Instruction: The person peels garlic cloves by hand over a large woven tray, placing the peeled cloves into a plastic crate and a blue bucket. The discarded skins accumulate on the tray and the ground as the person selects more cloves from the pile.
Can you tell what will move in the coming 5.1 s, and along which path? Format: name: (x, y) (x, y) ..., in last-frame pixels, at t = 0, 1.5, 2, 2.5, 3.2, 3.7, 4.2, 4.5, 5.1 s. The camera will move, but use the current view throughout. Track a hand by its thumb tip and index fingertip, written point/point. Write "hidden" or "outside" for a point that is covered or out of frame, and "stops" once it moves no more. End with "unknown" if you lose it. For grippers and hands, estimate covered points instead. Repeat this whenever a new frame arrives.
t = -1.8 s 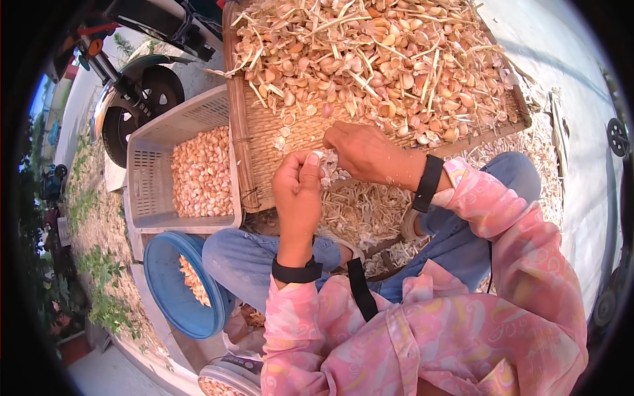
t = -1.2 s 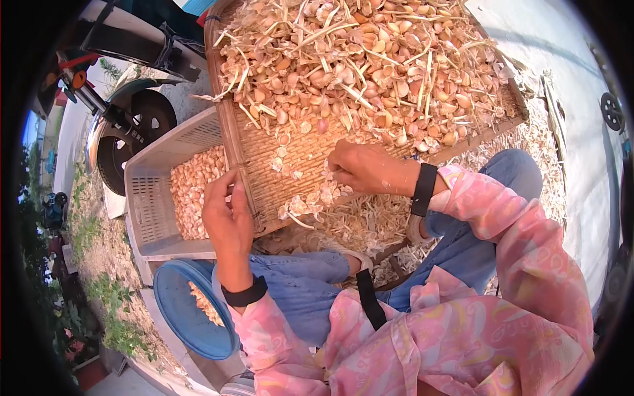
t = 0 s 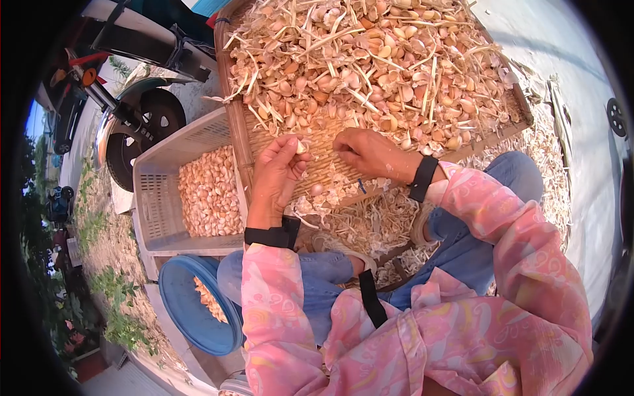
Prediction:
small yellowish garlic clove: (300, 147) (316, 197) hidden hidden hidden hidden hidden hidden hidden
pinkish garlic clove: (317, 189) (317, 189) (317, 189) (311, 202) (296, 239) hidden hidden hidden hidden
left hand: (294, 140)/(299, 137) (304, 184)/(319, 194) (249, 346)/(248, 347) (319, 192)/(313, 179) (277, 256)/(296, 226) outside outside outside unknown
right hand: (344, 155)/(342, 151) (319, 188)/(322, 191) (323, 208)/(329, 210) (343, 197)/(347, 193) (314, 125)/(304, 109) (322, 147)/(308, 135) (286, 148)/(283, 141) (295, 153)/(290, 143) (293, 150)/(286, 140)

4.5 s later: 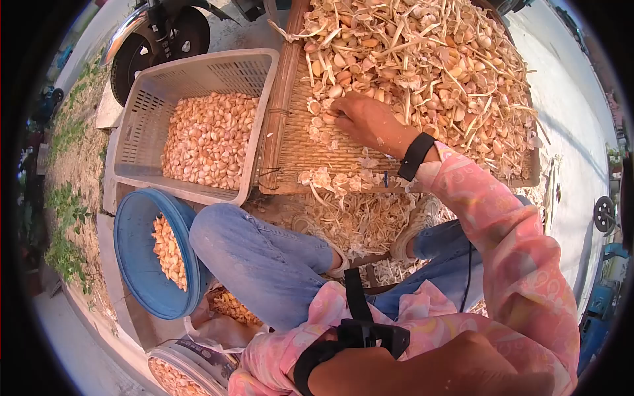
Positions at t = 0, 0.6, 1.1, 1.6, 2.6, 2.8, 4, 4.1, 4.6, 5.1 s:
pinkish garlic clove: hidden hidden hidden (310, 161) (371, 159) (384, 159) hidden hidden hidden hidden
slim orange garlic clove: hidden hidden hidden hidden hidden hidden hidden (351, 123) (357, 143) (294, 160)
right hand: (340, 120)/(337, 109) (338, 117)/(333, 105) (335, 121)/(327, 108) (315, 115)/(316, 106) (389, 156)/(390, 151) (394, 144)/(389, 154) (395, 144)/(396, 140) (395, 136)/(394, 129) (384, 119)/(370, 115) (279, 105)/(268, 95)

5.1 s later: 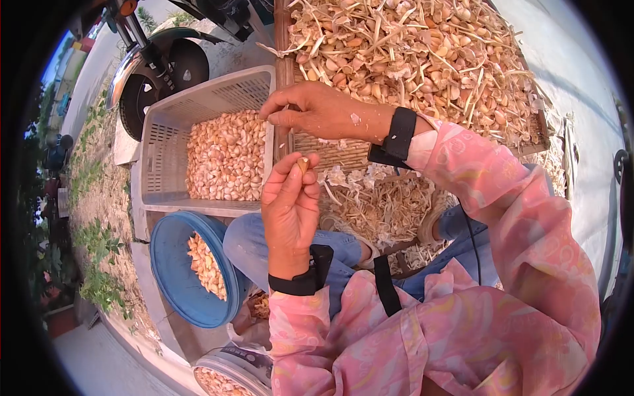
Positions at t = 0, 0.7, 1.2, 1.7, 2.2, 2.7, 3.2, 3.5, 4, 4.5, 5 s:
slim orange garlic clove: (302, 165) (355, 168) hidden hidden hidden hidden hidden hidden hidden hidden hidden
pale yellow garlic clove: (358, 98) (358, 98) (358, 98) (356, 113) (353, 132) hidden hidden hidden hidden hidden hidden
left hand: (294, 172)/(295, 150) (351, 168)/(348, 157) (342, 105)/(332, 95) (359, 105)/(353, 100) (349, 126)/(353, 118) (198, 233)/(191, 226) (377, 114)/(376, 105) (355, 130)/(350, 123) (336, 131)/(332, 122) (379, 125)/(378, 126) (381, 139)/(377, 142)
right hand: (280, 121)/(269, 113) (369, 174)/(374, 164) (374, 174)/(380, 174) (397, 116)/(392, 96) (387, 138)/(380, 130) (400, 116)/(390, 103) (403, 121)/(394, 104) (404, 120)/(397, 109) (382, 120)/(379, 112) (385, 134)/(379, 116) (390, 153)/(380, 136)

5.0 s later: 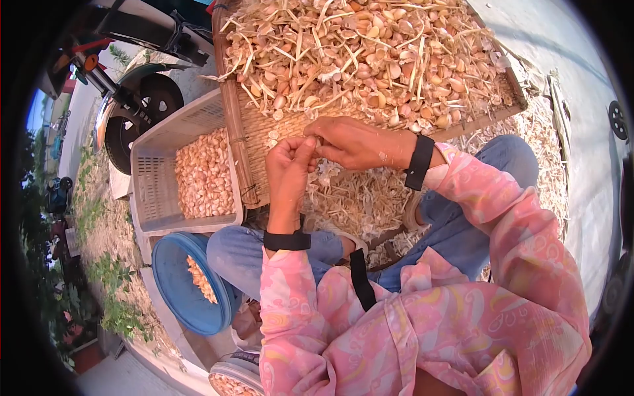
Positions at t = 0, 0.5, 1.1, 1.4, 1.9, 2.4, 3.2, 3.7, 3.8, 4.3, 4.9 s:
white-skinned garlic clove: (317, 143) (324, 148) (307, 155) (312, 168) (339, 228) hidden hidden hidden hidden hidden hidden
tan papery garlic clove: hidden hidden hidden hidden hidden hidden hidden (316, 140) (323, 147) (230, 166) (245, 157)
left hand: (312, 138)/(311, 142) (316, 146)/(313, 151) (298, 140)/(304, 134) (313, 147)/(312, 138) (313, 219)/(334, 205) outside (325, 120)/(314, 112) (322, 145)/(315, 133) (327, 149)/(323, 139) (226, 167)/(228, 156) (247, 160)/(243, 149)
right hand: (322, 151)/(311, 136) (330, 153)/(314, 142) (312, 140)/(308, 129) (312, 143)/(323, 139) (325, 134)/(329, 127) (321, 117)/(311, 109) (349, 138)/(345, 134) (324, 140)/(329, 132) (324, 141)/(333, 138) (336, 122)/(341, 127) (334, 201)/(326, 186)

